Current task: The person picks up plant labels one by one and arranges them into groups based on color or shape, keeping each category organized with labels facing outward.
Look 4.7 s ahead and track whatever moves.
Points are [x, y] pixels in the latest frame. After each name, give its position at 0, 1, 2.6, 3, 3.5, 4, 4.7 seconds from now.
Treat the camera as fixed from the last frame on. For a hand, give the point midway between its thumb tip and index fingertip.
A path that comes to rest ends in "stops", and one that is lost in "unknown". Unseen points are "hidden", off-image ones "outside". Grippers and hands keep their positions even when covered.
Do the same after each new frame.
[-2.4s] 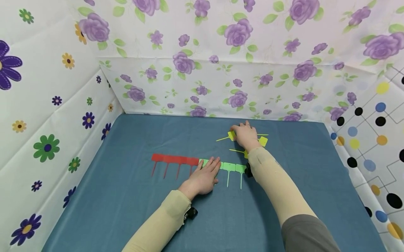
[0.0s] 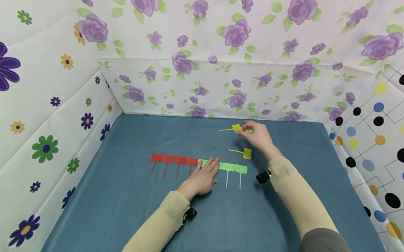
yellow plant label: [236, 128] [259, 143] [255, 172] stops
right hand: [235, 133] [261, 145] [256, 167] stops

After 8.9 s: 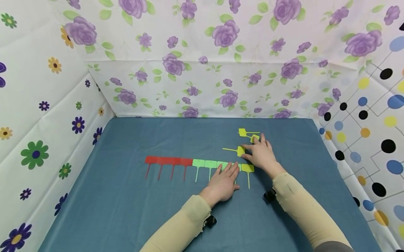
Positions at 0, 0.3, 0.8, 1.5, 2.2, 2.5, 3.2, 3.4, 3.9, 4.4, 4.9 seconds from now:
yellow plant label: [240, 150] [240, 151] [240, 151] [243, 146] [251, 146] [258, 146] [264, 159] [266, 161] [265, 167] [262, 168] [261, 169]
right hand: [238, 150] [239, 150] [239, 150] [242, 150] [252, 147] [260, 148] [267, 157] [267, 158] [265, 162] [262, 164] [261, 164]

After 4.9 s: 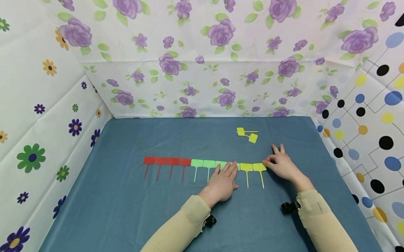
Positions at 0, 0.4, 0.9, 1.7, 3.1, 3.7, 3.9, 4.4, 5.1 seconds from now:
right hand: [259, 163] [259, 164] [260, 163] [261, 162] [254, 147] [246, 133] [244, 131] [239, 130] [237, 129]

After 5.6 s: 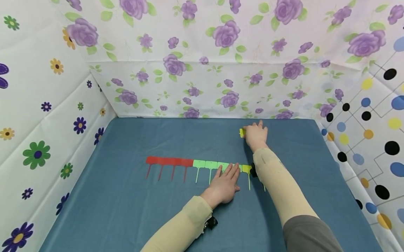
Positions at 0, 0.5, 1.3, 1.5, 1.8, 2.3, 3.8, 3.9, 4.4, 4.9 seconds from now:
yellow plant label: [243, 133] [243, 133] [244, 133] [245, 133] [246, 135] [255, 140] [275, 168] stops
right hand: [240, 131] [241, 131] [242, 132] [244, 131] [245, 133] [256, 139] [277, 165] stops

